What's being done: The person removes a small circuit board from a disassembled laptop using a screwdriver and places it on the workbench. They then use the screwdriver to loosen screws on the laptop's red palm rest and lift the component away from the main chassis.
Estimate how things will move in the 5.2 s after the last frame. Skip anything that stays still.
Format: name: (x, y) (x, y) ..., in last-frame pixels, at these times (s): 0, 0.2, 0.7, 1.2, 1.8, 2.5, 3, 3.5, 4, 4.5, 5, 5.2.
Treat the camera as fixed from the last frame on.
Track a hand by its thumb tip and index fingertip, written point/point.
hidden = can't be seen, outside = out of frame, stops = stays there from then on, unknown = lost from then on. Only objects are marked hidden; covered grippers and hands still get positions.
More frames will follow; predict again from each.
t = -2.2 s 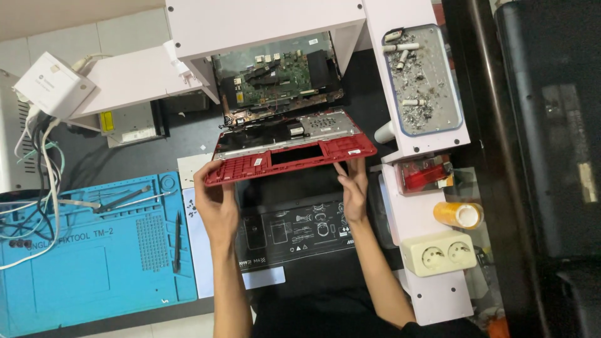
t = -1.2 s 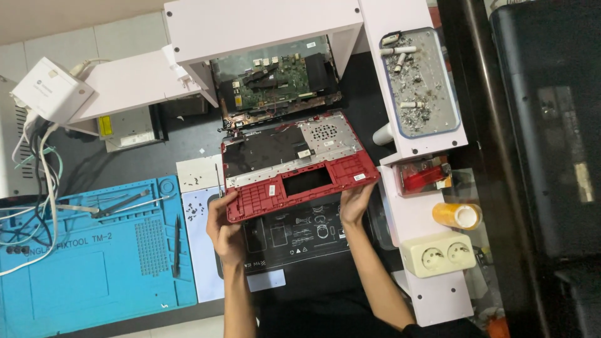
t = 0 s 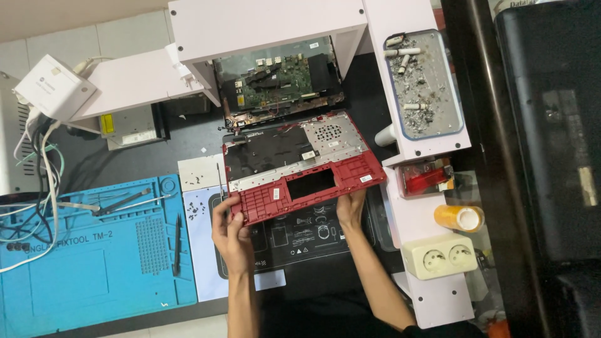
red laptop palm rest: (298, 166) (296, 163) (289, 145) (286, 131) (290, 148) (291, 166) stops
left hand: (241, 214)/(236, 199) (234, 207)/(231, 192) (207, 176)/(207, 160) (221, 155)/(211, 151) (228, 172)/(216, 168) (237, 206)/(231, 195) (241, 212)/(236, 196) (238, 210)/(235, 194) (242, 168)/(221, 154) (308, 128)/(300, 122) (334, 114)/(332, 111) (334, 112)/(332, 110)
right hand: (340, 180)/(341, 169) (340, 179)/(342, 169) (329, 172)/(345, 147) (327, 174)/(339, 148) (378, 158)/(358, 141) (364, 155)/(345, 147) (364, 156)/(343, 144) (361, 164)/(343, 153) (361, 162)/(346, 152) (359, 164)/(342, 152) (359, 164)/(344, 155) (359, 165)/(345, 158)

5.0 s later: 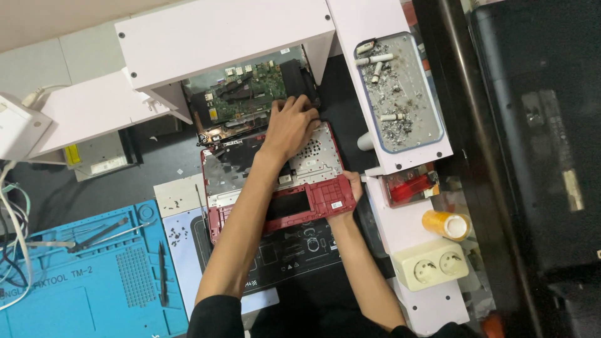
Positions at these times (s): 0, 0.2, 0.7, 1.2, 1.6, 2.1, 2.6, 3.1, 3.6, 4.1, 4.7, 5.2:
red laptop palm rest: (276, 178) (277, 178) (277, 177) (279, 177) (279, 175) (279, 177) (281, 177) (280, 180) (281, 181) (282, 182) (273, 164) (262, 151)
left hand: (316, 123)/(313, 119) (315, 121)/(314, 119) (315, 119)/(314, 116) (311, 129)/(311, 117) (312, 120)/(314, 120) (314, 117)/(312, 116) (314, 119)/(312, 118) (313, 120)/(311, 119) (339, 231)/(324, 174) (305, 220)/(324, 191) (294, 173)/(309, 145) (276, 156)/(291, 141)
right hand: (347, 171)/(331, 163) (348, 172)/(333, 166) (347, 170)/(330, 162) (347, 170)/(332, 165) (348, 166)/(331, 156) (347, 170)/(333, 165) (349, 168)/(335, 163) (349, 172)/(336, 168) (356, 165)/(328, 155) (349, 172)/(331, 158) (340, 162)/(328, 145) (339, 163)/(321, 142)

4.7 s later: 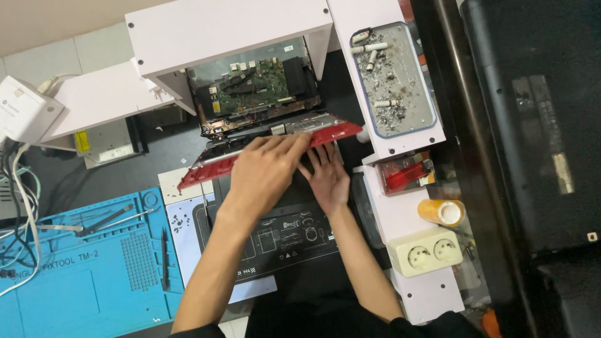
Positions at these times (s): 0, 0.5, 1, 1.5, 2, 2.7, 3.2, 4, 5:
red laptop palm rest: (270, 149) (260, 137) (265, 162) (278, 181) (278, 180) (271, 174) stops
left hand: (290, 159)/(305, 131) (273, 141)/(287, 127) (284, 188)/(295, 163) (295, 231)/(307, 204) (278, 189)/(274, 180) (231, 181)/(205, 170) stops
right hand: (337, 154)/(325, 137) (336, 154)/(319, 134) (345, 158)/(324, 146) (348, 154)/(323, 147) (343, 165)/(326, 155) (318, 168)/(334, 145) (312, 177)/(333, 155) (295, 132)/(298, 131) (275, 124)/(277, 124)

